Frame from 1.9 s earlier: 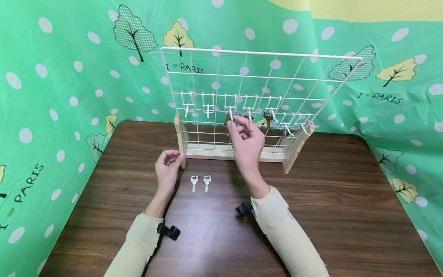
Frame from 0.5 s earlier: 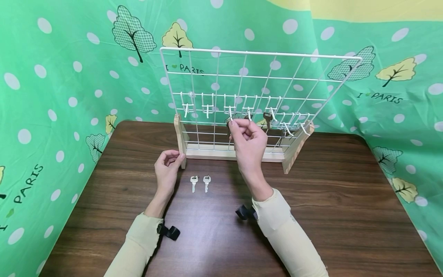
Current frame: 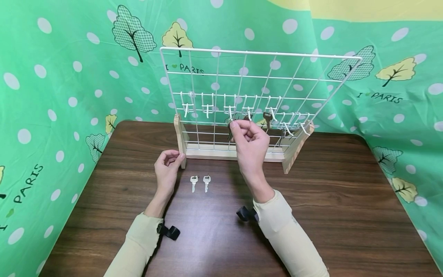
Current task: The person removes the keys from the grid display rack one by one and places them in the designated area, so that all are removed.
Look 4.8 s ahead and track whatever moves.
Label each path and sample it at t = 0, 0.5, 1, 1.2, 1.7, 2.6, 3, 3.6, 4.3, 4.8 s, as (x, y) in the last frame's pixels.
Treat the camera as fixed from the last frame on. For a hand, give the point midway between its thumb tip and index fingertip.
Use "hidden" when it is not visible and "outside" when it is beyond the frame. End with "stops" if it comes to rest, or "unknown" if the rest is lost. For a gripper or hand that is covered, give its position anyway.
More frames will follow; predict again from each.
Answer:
silver key with ring: (229, 128) (230, 133) (225, 141) (224, 142) (221, 144) (222, 152) (218, 161) (219, 172) (218, 178) (219, 181)
right hand: (239, 123) (237, 128) (233, 134) (233, 135) (231, 139) (234, 149) (229, 159) (228, 167) (226, 175) (229, 176)

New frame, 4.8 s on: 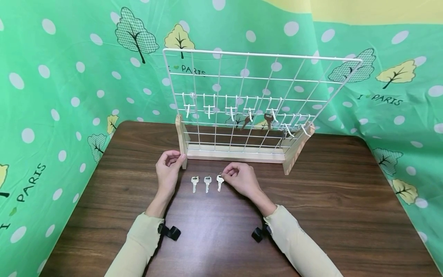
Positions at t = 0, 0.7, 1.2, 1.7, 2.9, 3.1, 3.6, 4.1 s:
right hand: (230, 176) (229, 177) (229, 176) (229, 176) (228, 173) (230, 168) (237, 158) (243, 152)

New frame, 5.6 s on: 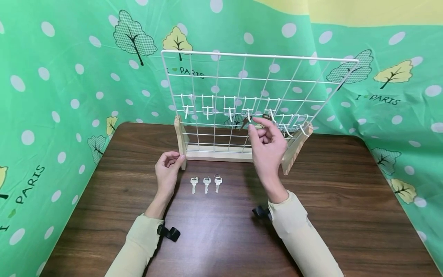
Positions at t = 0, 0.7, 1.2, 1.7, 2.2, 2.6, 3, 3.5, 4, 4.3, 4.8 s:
silver key with ring: (246, 122) (244, 120) (241, 123) (240, 123) (243, 121) (243, 122) (245, 124) (245, 127) (246, 132) (248, 133) (247, 138)
right hand: (259, 122) (252, 118) (252, 120) (252, 120) (251, 121) (252, 122) (254, 123) (255, 126) (256, 128) (258, 129) (258, 134)

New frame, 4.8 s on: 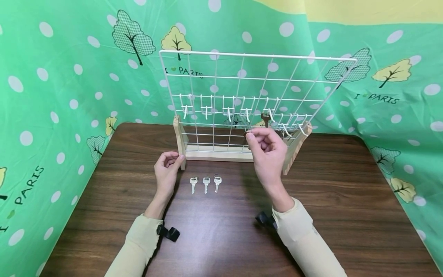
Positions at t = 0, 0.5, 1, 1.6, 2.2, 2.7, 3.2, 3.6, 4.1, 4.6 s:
silver key with ring: (246, 138) (240, 148) (236, 156) (235, 163) (231, 169) (230, 173) (229, 176) (228, 178) (229, 181) (228, 183)
right hand: (257, 133) (250, 145) (248, 153) (245, 159) (240, 165) (239, 168) (239, 172) (237, 175) (238, 177) (238, 179)

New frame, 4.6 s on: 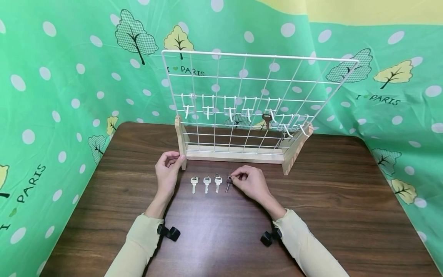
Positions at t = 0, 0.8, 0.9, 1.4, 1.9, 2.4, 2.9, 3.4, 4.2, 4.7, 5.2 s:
right hand: (239, 180) (239, 179) (239, 179) (234, 182) (234, 183) (234, 183) (234, 180) (236, 177) (248, 160) (259, 151) (275, 138)

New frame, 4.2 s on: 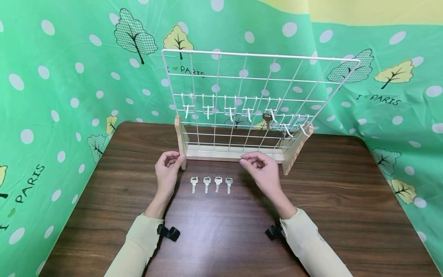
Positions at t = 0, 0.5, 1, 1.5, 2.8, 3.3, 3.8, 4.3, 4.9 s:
right hand: (248, 160) (260, 151) (275, 137) (284, 123) (275, 117) (276, 118) (278, 120) (281, 123) (283, 126)

